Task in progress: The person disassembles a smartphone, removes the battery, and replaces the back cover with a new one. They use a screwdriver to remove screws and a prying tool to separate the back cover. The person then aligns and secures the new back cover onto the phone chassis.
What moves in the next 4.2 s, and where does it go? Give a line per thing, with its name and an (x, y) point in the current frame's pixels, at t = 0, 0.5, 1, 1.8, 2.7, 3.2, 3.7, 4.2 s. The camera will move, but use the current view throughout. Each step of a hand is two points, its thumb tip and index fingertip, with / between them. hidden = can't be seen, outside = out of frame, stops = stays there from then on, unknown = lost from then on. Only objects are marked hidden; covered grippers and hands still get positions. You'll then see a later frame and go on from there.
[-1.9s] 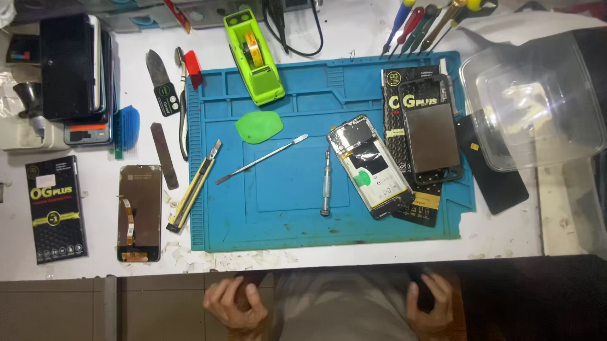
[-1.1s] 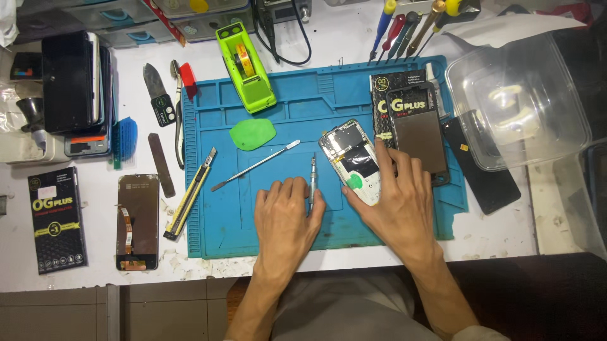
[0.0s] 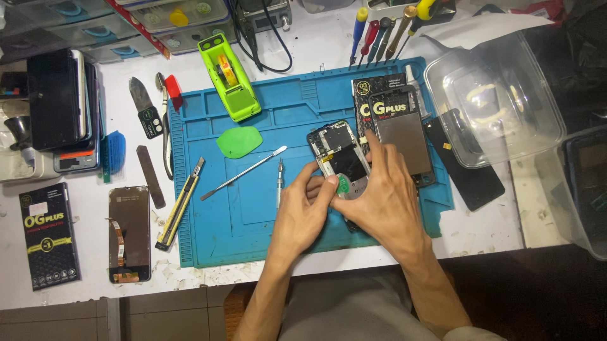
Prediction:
opened smartphone chassis with battery: (343, 170) (298, 166) (273, 174) (283, 185) (314, 193) stops
silver precision screwdriver: (280, 185) (280, 185) (280, 185) (280, 185) (280, 185) (280, 185) (270, 189) (264, 176)
black OG Plus screen protector box: (381, 123) (381, 123) (384, 129) (336, 173) (316, 199) stops
black phone back frame with gray panel: (403, 138) (403, 139) (437, 129) stops
left hand: (336, 181)/(338, 172) (287, 176)/(289, 162) (266, 182)/(268, 164) (272, 192)/(275, 175) (305, 192)/(296, 169) (304, 196)/(290, 175) (273, 203)/(265, 201) (264, 188)/(260, 185)
right hand: (333, 193)/(368, 135) (369, 175)/(396, 127) (370, 167)/(392, 143) (353, 186)/(355, 167) (342, 220)/(342, 196) (325, 177)/(317, 153) (317, 187)/(311, 155) (318, 186)/(303, 166)

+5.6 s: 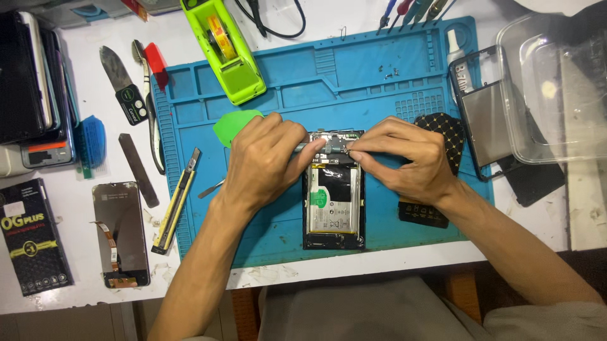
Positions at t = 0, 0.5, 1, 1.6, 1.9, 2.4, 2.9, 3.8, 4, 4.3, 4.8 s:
silver precision screwdriver: (318, 146) (321, 144) (323, 148) (318, 148) (319, 149) (322, 162) hidden hidden hidden hidden (343, 155)
left hand: (324, 143)/(301, 150) (320, 142)/(302, 145) (320, 142)/(304, 148) (312, 140)/(296, 150) (315, 140)/(299, 152) (335, 163)/(296, 169) (306, 144)/(281, 152) (296, 146)/(306, 149) (299, 150)/(308, 151) (292, 158)/(309, 143) (347, 141)/(298, 162)
right hand: (356, 154)/(350, 155) (356, 150)/(353, 149) (362, 157)/(357, 153) (356, 155)/(352, 152) (356, 157)/(352, 155) (353, 162)/(355, 155) (339, 189)/(327, 164) (339, 190)/(324, 165) (340, 190)/(325, 166) (339, 190)/(324, 164) (358, 167)/(363, 165)

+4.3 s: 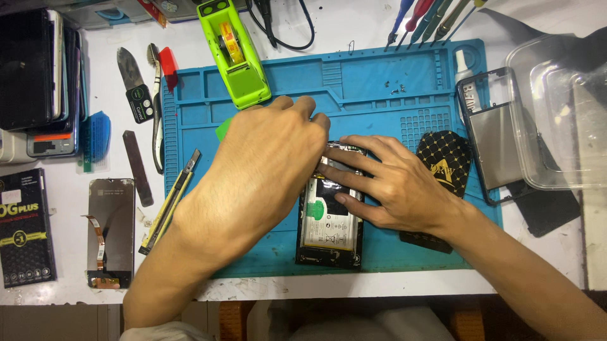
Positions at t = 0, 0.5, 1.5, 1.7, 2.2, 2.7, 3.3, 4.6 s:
silver precision screwdriver: hidden (340, 157) (331, 174) (335, 173) (334, 172) (337, 174) (338, 181) (337, 182)
left hand: (290, 162)/(308, 148) (344, 143)/(293, 161) (320, 164)/(310, 182) (335, 180)/(328, 178) (339, 182)/(329, 170) (340, 184)/(326, 171) (341, 190)/(328, 181) (323, 178)/(324, 178)
right hand: (336, 199)/(322, 171) (355, 174)/(362, 172) (357, 185)/(366, 171) (359, 182)/(366, 169) (360, 177)/(367, 164) (361, 179)/(368, 163) (359, 184)/(363, 171) (362, 192)/(371, 175)

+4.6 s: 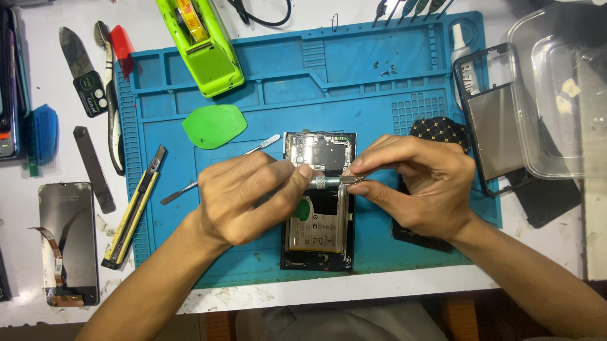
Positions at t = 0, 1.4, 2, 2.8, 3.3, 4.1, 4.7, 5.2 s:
silver precision screwdriver: (321, 182) (320, 179) (320, 178) (319, 177) (320, 175) (317, 172) (317, 170) (314, 163)
left hand: (304, 179)/(304, 179) (305, 174)/(310, 174) (307, 169)/(307, 174) (309, 165)/(302, 176) (307, 164)/(303, 175) (300, 165)/(305, 165) (302, 163)/(303, 167) (305, 167)/(297, 156)
right hand: (350, 193)/(359, 172) (364, 178)/(362, 175) (366, 180)/(367, 173) (363, 178)/(366, 174) (359, 180)/(360, 172) (355, 177)/(357, 169) (358, 172)/(359, 164) (364, 164)/(366, 151)

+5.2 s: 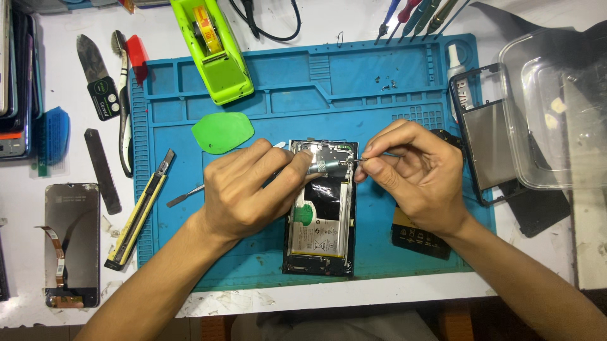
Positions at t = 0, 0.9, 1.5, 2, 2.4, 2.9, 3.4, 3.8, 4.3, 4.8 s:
silver precision screwdriver: (321, 168) (323, 172) (325, 172) (326, 172) (325, 170) (324, 170) (315, 171) (284, 169) (299, 151) hidden
left hand: (313, 171)/(305, 161) (330, 187)/(312, 172) (316, 180)/(300, 181) (316, 179)/(300, 182) (316, 180)/(306, 176) (316, 179)/(302, 178) (322, 181)/(294, 180) (289, 178)/(267, 171) (296, 158)/(257, 164) (293, 148)/(266, 158)
right hand: (367, 170)/(369, 158) (366, 166)/(373, 159) (366, 172)/(370, 151) (359, 170)/(363, 159) (361, 168)/(367, 158) (359, 168)/(367, 160) (347, 167)/(353, 161) (340, 184)/(333, 168) (336, 203)/(315, 178) (337, 198)/(314, 177)

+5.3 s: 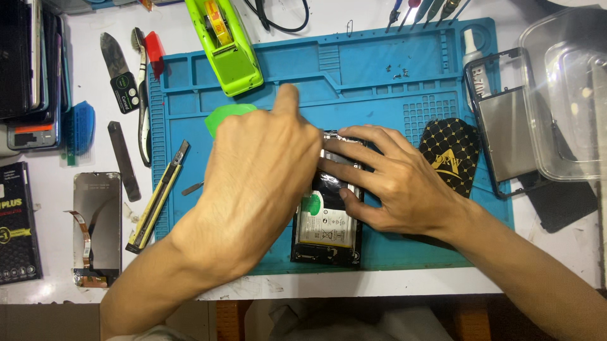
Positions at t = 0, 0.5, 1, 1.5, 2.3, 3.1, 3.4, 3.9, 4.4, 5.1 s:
silver precision screwdriver: hidden hidden hidden hidden hidden (235, 125) (233, 135) (229, 139) (237, 138) (227, 168)
black phone back frame with gray panel: (503, 122) (503, 122) (503, 122) (503, 122) (503, 122) (505, 123) (505, 120) (537, 119) (521, 97) (338, 185)
left hand: (291, 139)/(287, 158) (298, 142)/(300, 149) (290, 139)/(289, 161) (311, 140)/(306, 160) (319, 144)/(320, 167) (244, 133)/(224, 132) (235, 147)/(216, 150) (237, 147)/(217, 148) (242, 146)/(216, 134) (310, 199)/(294, 217)
right hand: (341, 190)/(321, 168) (342, 189)/(324, 169) (341, 193)/(325, 170) (344, 197)/(334, 182) (346, 199)/(338, 184) (497, 129)/(551, 76) (485, 152)/(535, 106) (569, 118)/(578, 113) (600, 113)/(598, 110) (334, 275)/(339, 273)

